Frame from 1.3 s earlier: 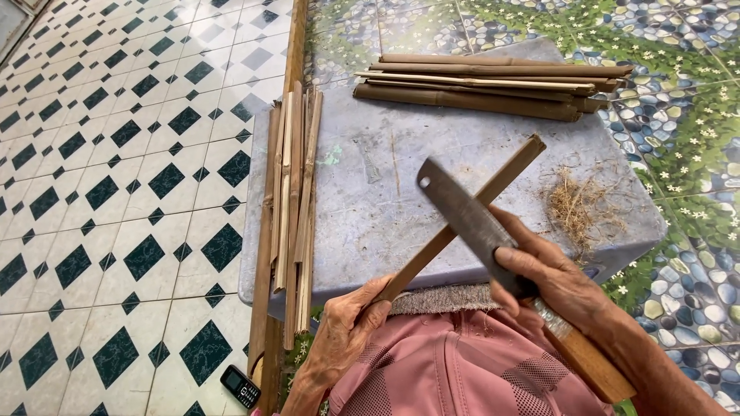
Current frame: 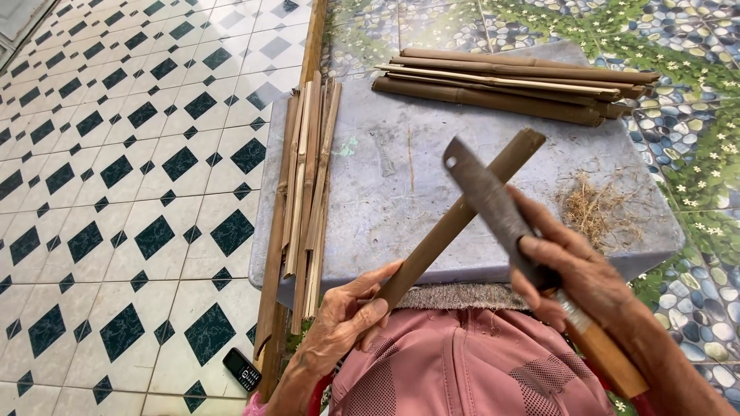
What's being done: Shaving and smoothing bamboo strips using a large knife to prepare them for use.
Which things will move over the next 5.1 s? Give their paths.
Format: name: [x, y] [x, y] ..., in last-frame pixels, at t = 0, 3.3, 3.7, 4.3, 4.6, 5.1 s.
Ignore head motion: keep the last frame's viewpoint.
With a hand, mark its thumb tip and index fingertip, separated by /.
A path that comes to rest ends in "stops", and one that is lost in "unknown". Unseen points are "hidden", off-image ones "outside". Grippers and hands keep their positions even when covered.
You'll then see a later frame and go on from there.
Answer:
large knife with wooden handle: [541, 272] hidden [486, 250] [490, 286] [478, 293] [549, 238]
split bamboo strip: [430, 248] hidden [433, 241] [461, 199] [443, 210] [421, 233]

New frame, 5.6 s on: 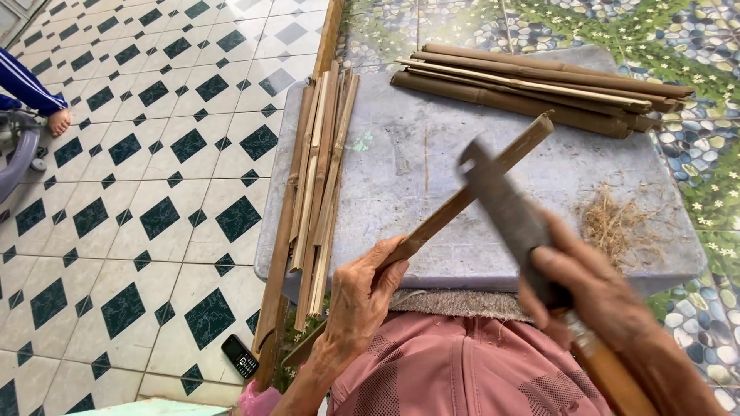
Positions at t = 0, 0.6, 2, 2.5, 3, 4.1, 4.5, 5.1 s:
large knife with wooden handle: [548, 284] [536, 285] [470, 256] [485, 230] [495, 214] [520, 321] [574, 266] [566, 263]
split bamboo strip: [419, 237] [426, 243] [391, 270] [400, 288] [395, 274] [427, 244] [421, 267] [424, 263]
left hand: [405, 262]/[404, 233] [406, 262]/[410, 234] [399, 272]/[404, 248] [398, 290]/[409, 253] [397, 295]/[403, 238] [420, 280]/[418, 239] [418, 298]/[425, 253] [423, 293]/[427, 248]
right hand: [537, 254]/[514, 211] [519, 255]/[499, 198] [484, 266]/[475, 226] unknown

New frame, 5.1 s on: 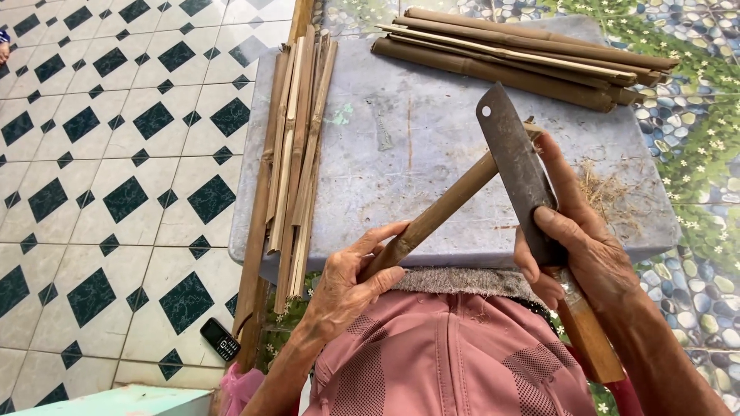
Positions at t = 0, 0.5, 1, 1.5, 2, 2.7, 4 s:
large knife with wooden handle: [547, 240] [552, 240] [519, 263] [515, 272] [504, 301] [529, 262] [537, 275]
split bamboo strip: [405, 243] [398, 239] [464, 200] [492, 188] [482, 203] [504, 187] [511, 182]
left hand: [404, 273]/[408, 227] [399, 266]/[401, 221] [400, 276]/[397, 268] [399, 268]/[417, 280] [399, 271]/[417, 289] [408, 298]/[425, 279] [412, 290]/[425, 244]
right hand: [537, 212]/[543, 135] [541, 214]/[543, 141] [494, 229]/[480, 202] [491, 254]/[480, 208] [478, 268]/[458, 224] [508, 236]/[492, 216] [515, 249]/[491, 204]

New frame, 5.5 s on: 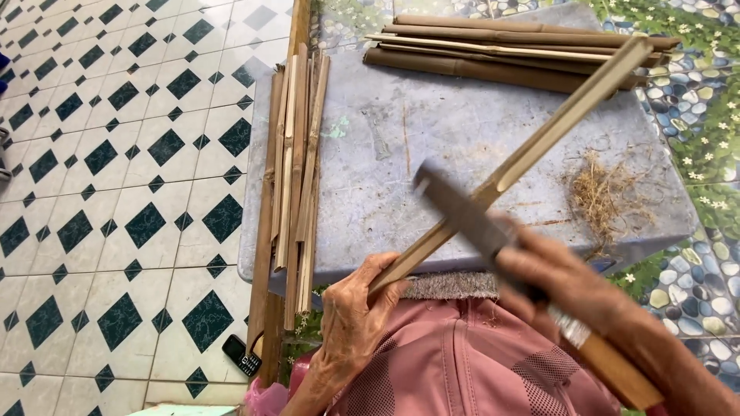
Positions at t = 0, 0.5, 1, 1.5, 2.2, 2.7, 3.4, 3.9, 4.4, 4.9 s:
large knife with wooden handle: [532, 291] [547, 267] [577, 246] [597, 238] [639, 237] [550, 278] [573, 247] [624, 237] [677, 267] [564, 286]
split bamboo strip: [491, 188] [485, 205] [474, 210] [471, 224] [440, 220] [467, 209] [477, 207] [459, 214] [439, 222] [317, 146]
left hand: [406, 280]/[395, 258] [404, 287]/[396, 264] [395, 296]/[386, 273] [388, 301]/[383, 277] [376, 303]/[371, 279] [401, 294]/[397, 267] [404, 290]/[405, 263] unknown
right hand: [512, 249]/[487, 224] [523, 249]/[505, 197] [551, 221]/[527, 204] [574, 210]/[547, 189] [623, 194]/[595, 158] [517, 259]/[495, 220] [563, 202]/[535, 184] [632, 195]/[621, 148] [681, 224]/[669, 160] [561, 256]/[552, 208]

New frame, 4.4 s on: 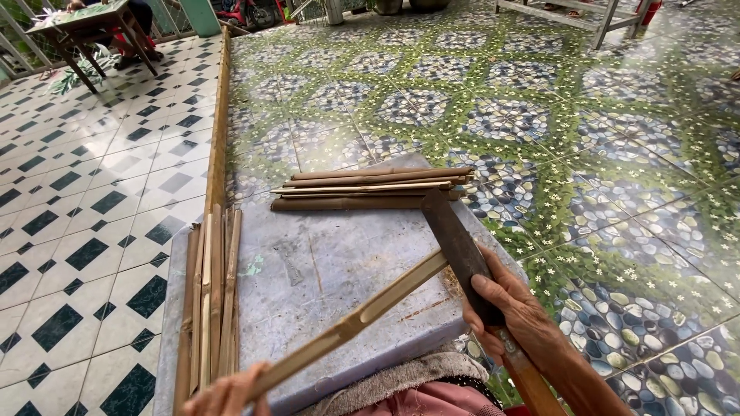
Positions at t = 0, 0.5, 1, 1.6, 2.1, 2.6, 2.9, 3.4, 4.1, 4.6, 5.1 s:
large knife with wooden handle: [489, 310] [445, 348] [452, 350] [438, 376] [422, 396] [401, 402] [410, 402] [418, 399] [419, 379] [431, 345] [432, 348]
split bamboo strip: [350, 325] [232, 287] [258, 315] [199, 319] [374, 319] [359, 334] [362, 335] [362, 331] [364, 337] [360, 341] [355, 349]
left hand: [269, 379]/[263, 364] [199, 269]/[138, 285] [303, 301]/[302, 283] [236, 318]/[226, 293] [345, 371]/[353, 360] [337, 380]/[346, 372] [336, 388]/[344, 361] [335, 390]/[338, 366] [333, 391]/[337, 364] [329, 396]/[334, 373] [322, 409]/[326, 382]
right hand: [476, 282]/[462, 245] [431, 324]/[422, 291] [438, 318]/[427, 284] [420, 345]/[399, 299] [399, 374]/[383, 317] [381, 387]/[357, 341] [385, 379]/[367, 352] [391, 379]/[368, 341] [394, 359]/[372, 322] [413, 329]/[393, 291] [412, 333]/[390, 290]

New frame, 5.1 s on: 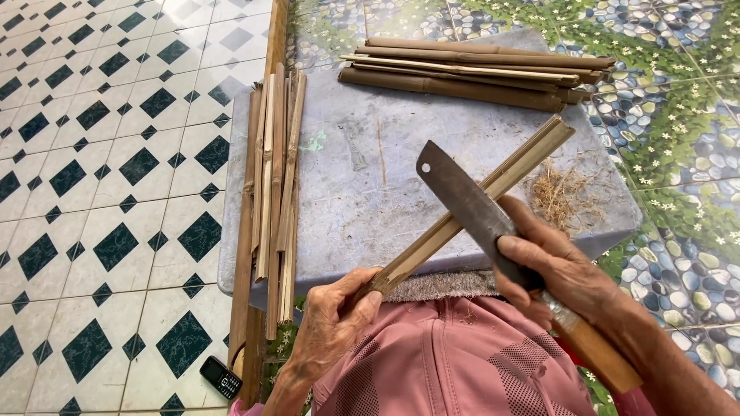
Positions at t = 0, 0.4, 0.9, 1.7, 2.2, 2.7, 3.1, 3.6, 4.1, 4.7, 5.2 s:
large knife with wooden handle: [524, 270] [532, 244] [540, 237] [489, 298] [490, 303] [559, 259] [497, 304] [501, 289] [642, 234] [709, 316] [583, 259]
split bamboo strip: [422, 248] [407, 257] [392, 277] [396, 256] [399, 260] [384, 281] [384, 253] [396, 259] [372, 246] [377, 241] [379, 242]
left hand: [379, 297]/[385, 273] [364, 307]/[373, 283] [355, 322]/[368, 298] [377, 284]/[379, 258] [379, 287]/[382, 261] [360, 305]/[373, 285] [368, 280]/[372, 258] [376, 284]/[386, 262] [357, 279]/[366, 262] stops
right hand: [505, 249]/[483, 194] [510, 219]/[506, 206] [524, 207]/[506, 179] [468, 268]/[454, 220] [464, 270]/[448, 225] [540, 221]/[518, 193] [466, 270]/[446, 214] [476, 259]/[459, 212] [638, 195]/[634, 183] [674, 314]/[658, 289] [555, 263]/[562, 255]

